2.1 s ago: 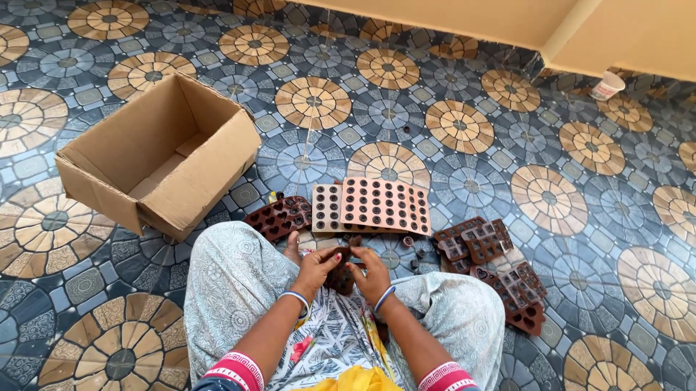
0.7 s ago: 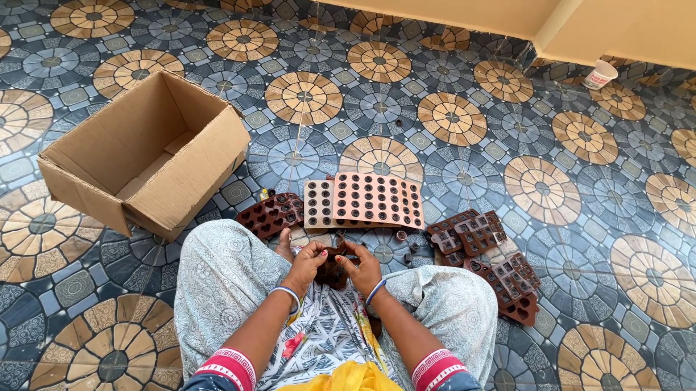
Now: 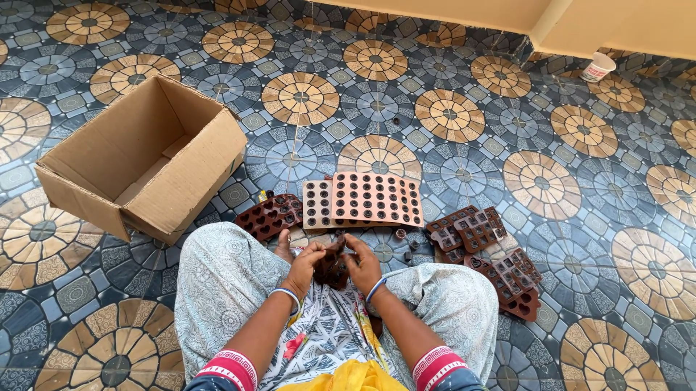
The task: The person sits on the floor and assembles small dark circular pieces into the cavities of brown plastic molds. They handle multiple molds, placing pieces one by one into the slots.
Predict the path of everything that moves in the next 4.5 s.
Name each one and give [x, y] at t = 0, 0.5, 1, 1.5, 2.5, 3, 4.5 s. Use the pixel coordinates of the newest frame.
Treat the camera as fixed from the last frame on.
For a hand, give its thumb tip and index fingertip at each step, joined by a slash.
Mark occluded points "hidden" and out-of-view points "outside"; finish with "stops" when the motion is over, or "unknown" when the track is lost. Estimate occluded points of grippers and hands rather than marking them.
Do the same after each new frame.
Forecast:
brown square-cavity mold: [332, 266] [331, 267] [332, 267] [328, 262] [331, 261] [337, 251] [335, 250]
right hand: [346, 255]/[345, 237] [343, 258]/[340, 245] [339, 256]/[341, 246] [337, 260]/[339, 245] [342, 258]/[347, 241] [352, 246]/[364, 232] [337, 256]/[340, 252]

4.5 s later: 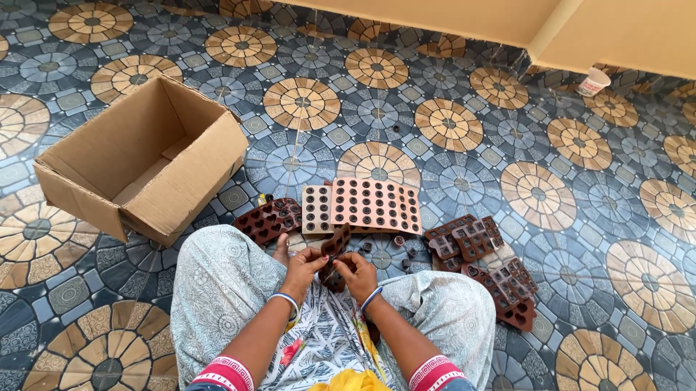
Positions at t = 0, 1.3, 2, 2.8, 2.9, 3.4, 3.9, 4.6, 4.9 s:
right hand: [336, 263]/[339, 260] [337, 264]/[343, 253] [346, 262]/[351, 253] [336, 266]/[339, 252] [334, 268]/[339, 252] [344, 262]/[342, 256] [356, 255]/[355, 248] [342, 263]/[345, 254] [342, 262]/[342, 254]

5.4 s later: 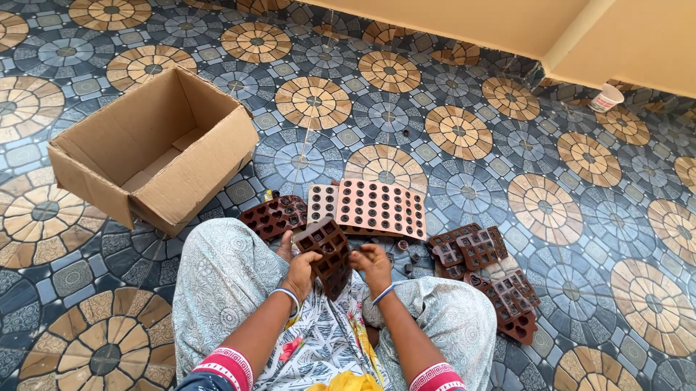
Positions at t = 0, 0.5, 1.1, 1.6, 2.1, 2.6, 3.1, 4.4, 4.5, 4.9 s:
brown square-cavity mold: [326, 255] [333, 257] [338, 257] [340, 247] [336, 245] [330, 258] stops
left hand: [319, 254]/[323, 244] [320, 251]/[326, 242] [330, 253]/[336, 254] [332, 260]/[337, 259] [333, 259]/[338, 256] [321, 251]/[327, 250] stops
right hand: [356, 254]/[361, 247] [347, 258]/[352, 252] [340, 264]/[343, 259] [336, 266]/[349, 263] [346, 263]/[348, 260] [363, 258]/[367, 250] [337, 269]/[343, 253] [351, 255]/[350, 247] stops

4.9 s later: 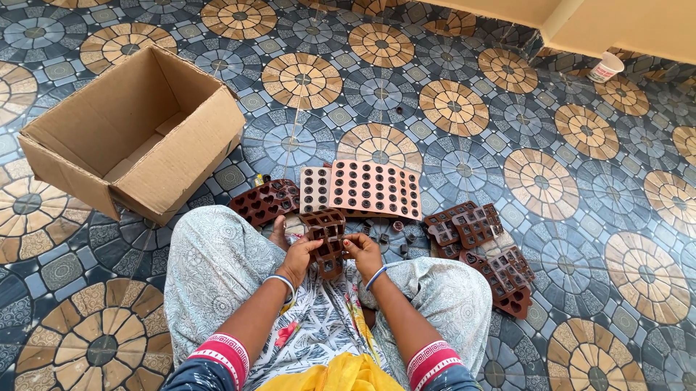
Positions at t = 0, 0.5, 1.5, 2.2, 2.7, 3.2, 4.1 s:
right hand: [345, 241]/[343, 239] [344, 242]/[342, 242] [345, 244]/[341, 245] [340, 246]/[343, 242] [349, 242]/[350, 237] [336, 252]/[338, 242] [347, 243]/[347, 237]

